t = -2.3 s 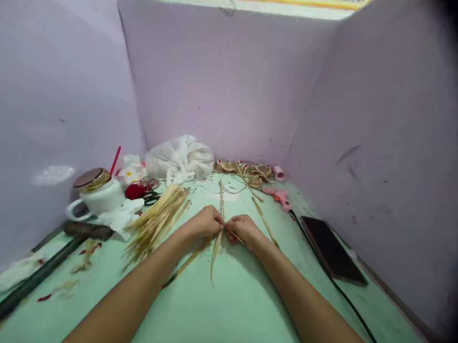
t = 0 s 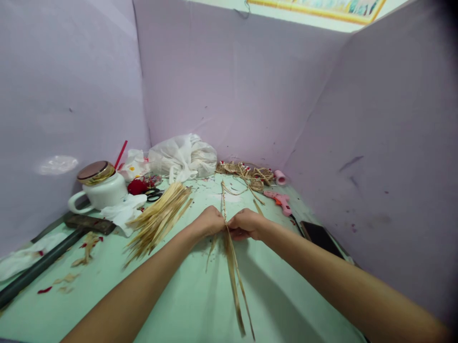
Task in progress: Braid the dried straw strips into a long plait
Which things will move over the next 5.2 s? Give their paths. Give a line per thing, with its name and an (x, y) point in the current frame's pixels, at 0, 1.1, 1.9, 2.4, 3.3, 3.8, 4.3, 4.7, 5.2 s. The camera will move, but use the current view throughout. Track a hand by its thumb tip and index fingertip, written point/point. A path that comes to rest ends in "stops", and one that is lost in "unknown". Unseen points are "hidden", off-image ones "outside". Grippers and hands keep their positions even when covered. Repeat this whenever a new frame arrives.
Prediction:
left hand: (225, 227)/(222, 229) (231, 221)/(228, 228) (230, 228)/(226, 232) (228, 228)/(226, 233) (240, 242)/(241, 242) (229, 224)/(233, 228) (233, 228)/(234, 230) (234, 228)/(226, 229) (234, 222)/(228, 230)
right hand: (228, 229)/(227, 226) (232, 221)/(237, 223) (232, 226)/(236, 231) stops

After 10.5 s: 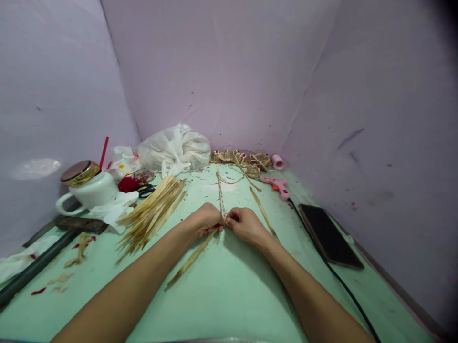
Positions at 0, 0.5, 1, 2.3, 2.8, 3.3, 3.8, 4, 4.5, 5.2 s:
single dried straw strip: hidden hidden hidden hidden hidden hidden hidden hidden (166, 206) (185, 223)
left hand: (224, 225)/(222, 229) (225, 222)/(222, 225) (225, 219)/(219, 220) (224, 216)/(224, 219) (222, 225)/(218, 222) (224, 225)/(219, 223) (220, 227)/(221, 227) (219, 228)/(220, 232) (182, 191)/(183, 191) (204, 213)/(204, 216)
right hand: (229, 221)/(228, 224) (228, 227)/(226, 231) (233, 209)/(231, 212) (223, 220)/(228, 225) (226, 224)/(225, 225) (229, 227)/(226, 225) (226, 224)/(226, 226) stops

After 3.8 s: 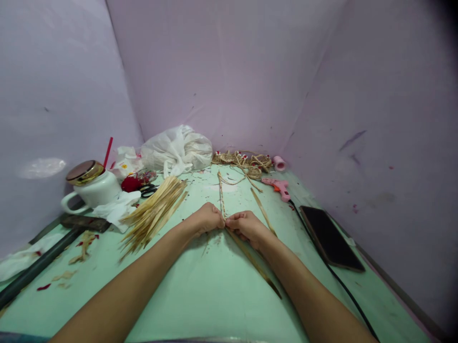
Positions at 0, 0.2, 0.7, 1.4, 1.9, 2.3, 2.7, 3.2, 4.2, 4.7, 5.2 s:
single dried straw strip: hidden hidden (168, 206) (186, 223) (194, 231) (194, 231) (195, 233) (195, 237) (197, 243) (198, 246) (200, 248)
left hand: (221, 227)/(222, 227) (219, 228)/(221, 232) (183, 191)/(184, 191) (205, 214)/(205, 216) (212, 227)/(212, 231) (211, 224)/(213, 227) (215, 226)/(215, 229) (223, 226)/(220, 230) (222, 227)/(221, 227) (220, 228)/(222, 228) (225, 225)/(221, 225)

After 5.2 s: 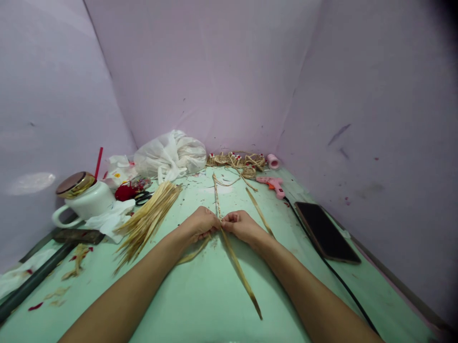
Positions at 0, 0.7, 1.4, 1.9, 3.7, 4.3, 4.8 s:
left hand: (220, 228)/(216, 228) (220, 228)/(216, 226) (219, 226)/(215, 227) (219, 226)/(215, 227) (218, 211)/(216, 210) (220, 225)/(221, 228) (221, 226)/(221, 228)
right hand: (222, 226)/(223, 229) (226, 236)/(223, 240) (219, 239)/(219, 245) (222, 229)/(220, 223) (222, 225)/(225, 225) (221, 222)/(223, 224) (222, 225)/(224, 225)

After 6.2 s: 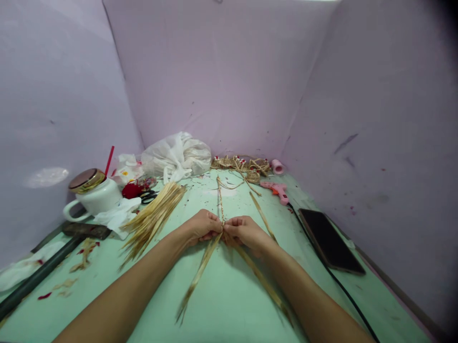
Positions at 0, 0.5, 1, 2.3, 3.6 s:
left hand: (222, 230)/(217, 231) (220, 235)/(216, 241) (226, 251)/(226, 250) (221, 236)/(220, 238) (216, 244)/(215, 248)
right hand: (223, 230)/(225, 234) (224, 231)/(226, 232) (224, 235)/(226, 233) (225, 243)/(223, 248) (223, 238)/(224, 239)

